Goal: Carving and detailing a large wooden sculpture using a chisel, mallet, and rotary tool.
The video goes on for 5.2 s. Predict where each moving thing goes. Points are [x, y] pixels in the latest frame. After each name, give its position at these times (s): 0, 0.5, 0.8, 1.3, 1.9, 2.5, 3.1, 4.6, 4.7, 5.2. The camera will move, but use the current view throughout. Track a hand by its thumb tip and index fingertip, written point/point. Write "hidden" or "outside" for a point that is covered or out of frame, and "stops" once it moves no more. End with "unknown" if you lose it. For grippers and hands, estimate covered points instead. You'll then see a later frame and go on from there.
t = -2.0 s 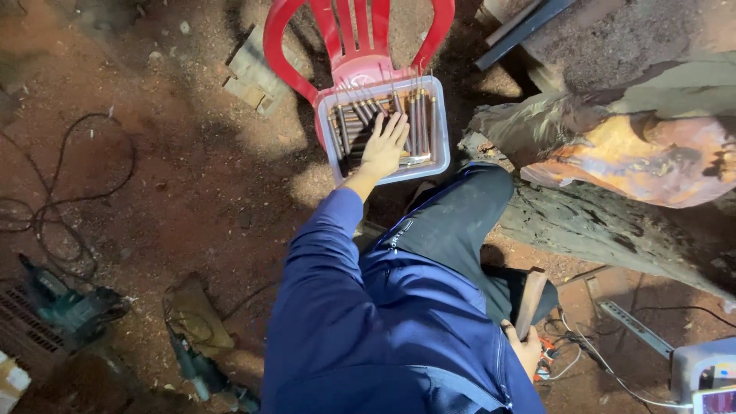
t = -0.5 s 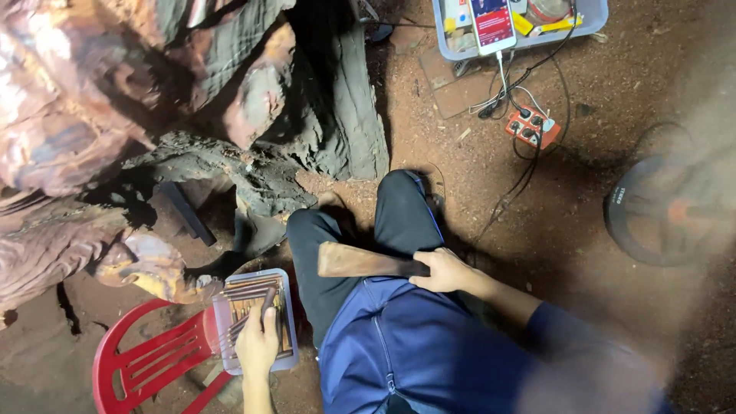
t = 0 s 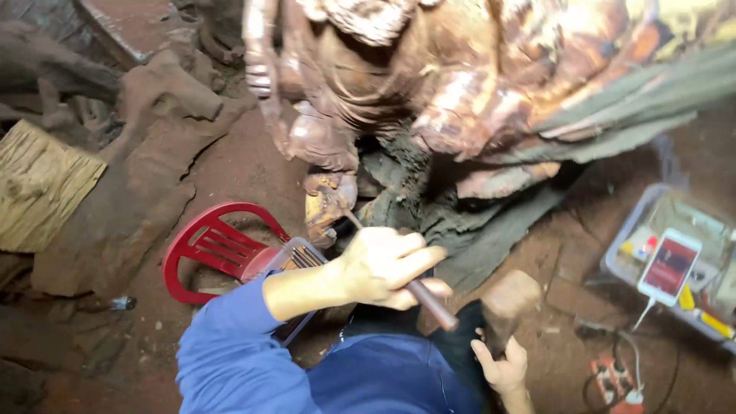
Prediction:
wooden mallet: [506, 313] [530, 278] [575, 275] [614, 269] [570, 251] [537, 228] [557, 202] [637, 202] [634, 231] [636, 193]
chisel with dark wooden handle: [408, 278] [430, 328] outside [412, 282] [397, 189] [373, 88] [352, 85] [350, 82] [343, 87] [346, 52]
left hand: [447, 286]/[438, 252] [463, 340]/[464, 329] outside [431, 309]/[446, 268] [449, 188]/[427, 204] [448, 126]/[415, 140] [425, 82]/[387, 117] [415, 129]/[405, 107] [409, 135]/[400, 111] [445, 83]/[407, 70]
right hand: [477, 344]/[482, 332] [476, 311]/[476, 294] [501, 293]/[508, 284] [513, 281]/[515, 271] [473, 243]/[477, 239] [461, 229]/[466, 225] [448, 188]/[459, 195] [472, 185]/[487, 214] [476, 180]/[490, 214] [502, 162]/[507, 171]

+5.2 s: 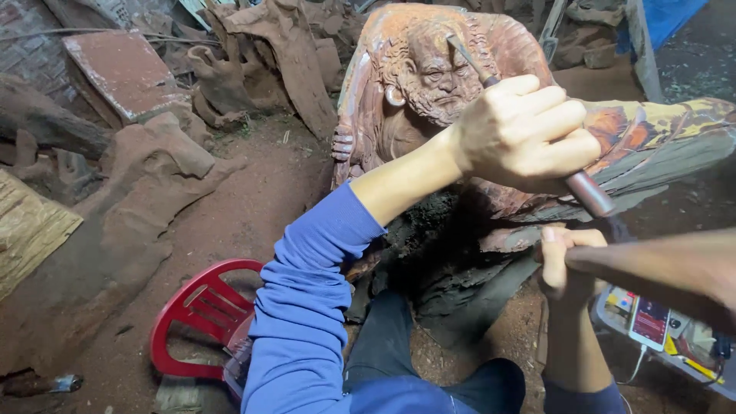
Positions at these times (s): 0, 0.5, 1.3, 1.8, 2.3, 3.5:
wooden mallet: [667, 267] [647, 268] [655, 294] [647, 227] [648, 199] [660, 192]
chisel with dark wooden handle: [531, 127] [529, 110] [531, 145] [551, 139] [562, 122] [557, 123]
left hand: [602, 149]/[568, 142] [602, 130]/[579, 108] [590, 157]/[559, 163] [624, 151]/[592, 151] [630, 128]/[606, 124] [624, 120]/[613, 108]
right hand: [557, 236]/[562, 243] [551, 229]/[565, 238] [535, 270]/[544, 280] [543, 250]/[549, 265] [556, 250]/[562, 262] [581, 233]/[589, 244]

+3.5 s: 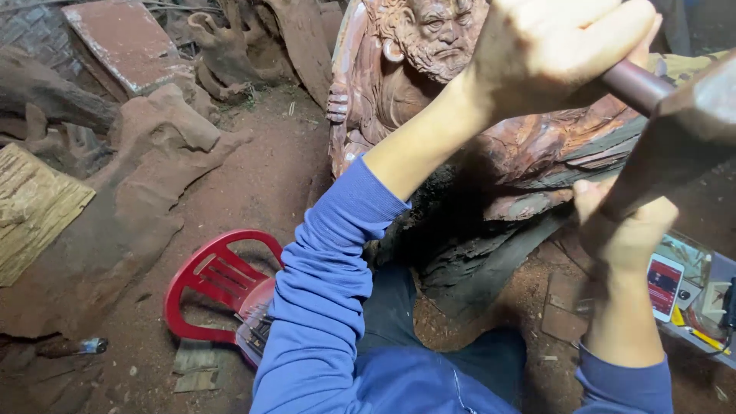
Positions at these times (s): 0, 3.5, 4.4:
wooden mallet: [679, 138] outside [387, 333]
left hand: [650, 42]/[638, 27] [318, 348]/[318, 347] [352, 317]/[351, 298]
right hand: [589, 186]/[596, 198] outside [409, 381]/[407, 353]

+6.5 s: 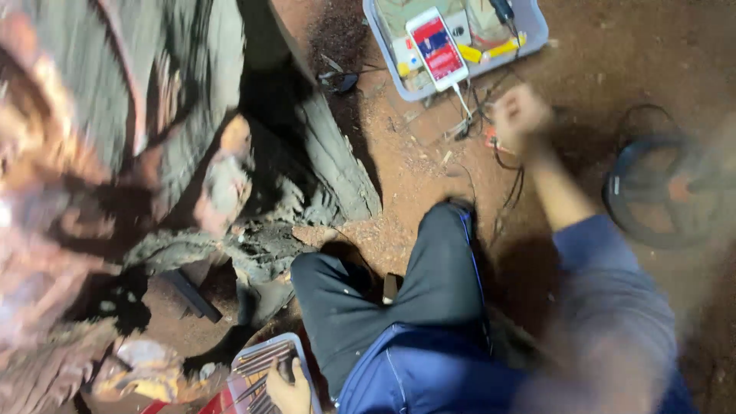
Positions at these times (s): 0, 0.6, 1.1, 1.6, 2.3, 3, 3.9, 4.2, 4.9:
wooden mallet: [284, 370] outside stops
black corded rotary tool handpiece: [503, 12] [511, 84] [516, 128] [378, 322] [405, 300] [475, 241] [410, 303] [410, 319] [410, 327]
left hand: [296, 361]/[273, 360] [336, 340]/[303, 343] [337, 335]/[314, 329] [373, 310]/[374, 296] [419, 300]/[402, 314] [471, 274]/[473, 252] [382, 310]/[393, 305] [385, 318]/[402, 314] [388, 325]/[402, 319]

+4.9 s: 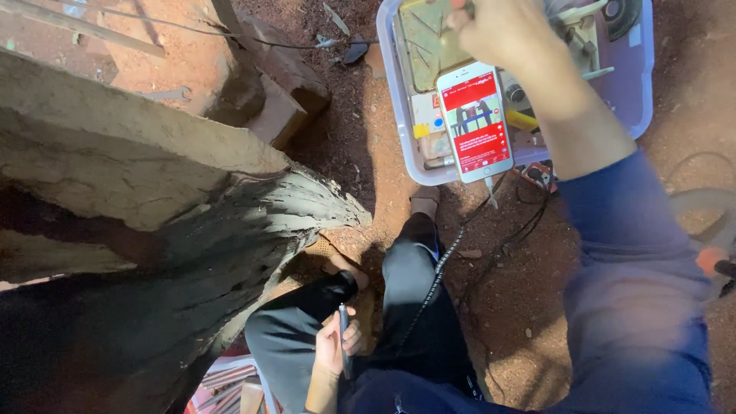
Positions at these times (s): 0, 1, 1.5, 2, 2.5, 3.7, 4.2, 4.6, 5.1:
black corded rotary tool handpiece: [345, 338] [337, 342] [295, 364] outside outside outside outside outside outside
left hand: [336, 313]/[351, 310] [326, 315]/[346, 310] [288, 362]/[309, 348] outside outside outside outside outside outside
right hand: [459, 11]/[462, 16] outside [459, 254]/[448, 247] outside outside outside outside outside outside

